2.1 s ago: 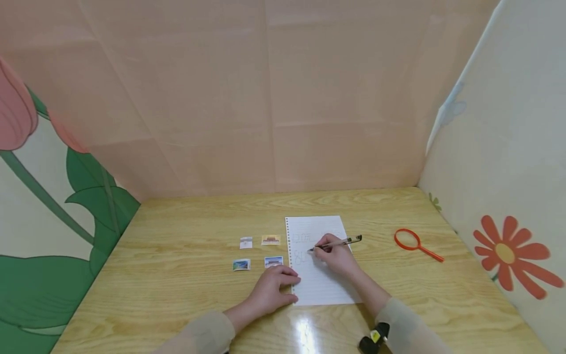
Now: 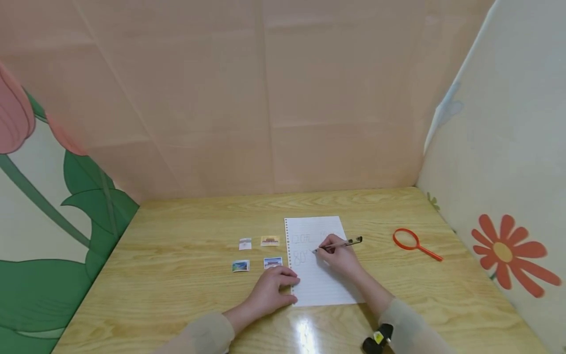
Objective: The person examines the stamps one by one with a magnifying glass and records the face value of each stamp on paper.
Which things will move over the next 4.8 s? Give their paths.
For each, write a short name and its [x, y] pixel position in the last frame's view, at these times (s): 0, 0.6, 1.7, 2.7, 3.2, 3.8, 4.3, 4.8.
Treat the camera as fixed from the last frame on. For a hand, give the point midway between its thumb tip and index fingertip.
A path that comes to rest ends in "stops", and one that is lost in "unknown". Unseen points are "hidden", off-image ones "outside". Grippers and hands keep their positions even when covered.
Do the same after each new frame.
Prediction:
black pen: [338, 245] [333, 248] [339, 250] [335, 250] [344, 250] [363, 250] [364, 261] [366, 260]
right hand: [331, 250] [326, 254] [330, 257] [327, 258] [333, 253] [349, 247] [361, 245] [364, 242]

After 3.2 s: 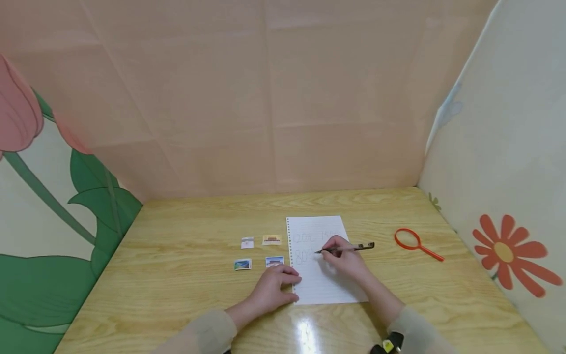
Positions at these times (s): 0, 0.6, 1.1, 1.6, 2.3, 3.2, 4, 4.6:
black pen: [345, 249] [364, 249] [365, 260] [367, 259] [382, 254] [377, 255] stops
left hand: [311, 289] [311, 289] [311, 289] [311, 289] [310, 289] [310, 289] [311, 287] [295, 256]
right hand: [334, 253] [351, 246] [362, 244] [365, 241] [379, 236] [379, 238] [390, 235] [419, 237]

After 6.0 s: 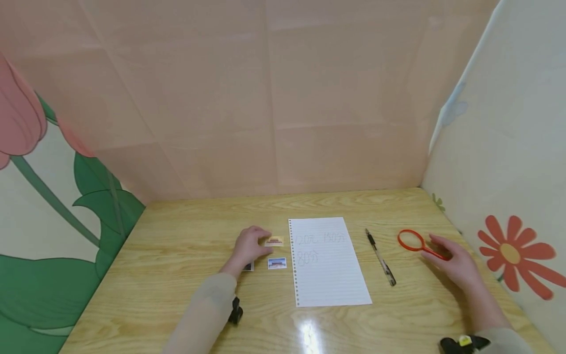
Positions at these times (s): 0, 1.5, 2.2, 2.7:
red magnifying glass: [421, 246] [421, 246] [408, 242] hidden
right hand: [437, 244] [438, 251] [424, 246] unknown

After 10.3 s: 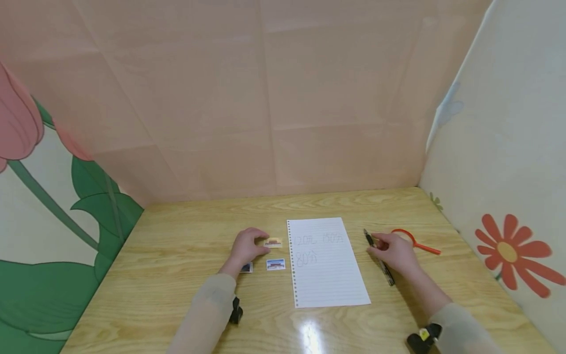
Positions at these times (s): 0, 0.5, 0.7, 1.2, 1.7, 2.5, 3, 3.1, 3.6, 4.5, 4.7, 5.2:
black pen: [379, 257] [381, 256] [382, 256] [378, 256] [371, 257] [375, 246] [366, 241] [366, 242] [362, 240] [354, 241] stops
left hand: [279, 243] [280, 243] [280, 243] [280, 242] [291, 244] [327, 278] [326, 287] stops
right hand: [380, 243] [381, 244] [382, 244] [380, 241] [372, 242] [364, 240] [355, 240] [354, 241] [349, 243] [345, 249] stops

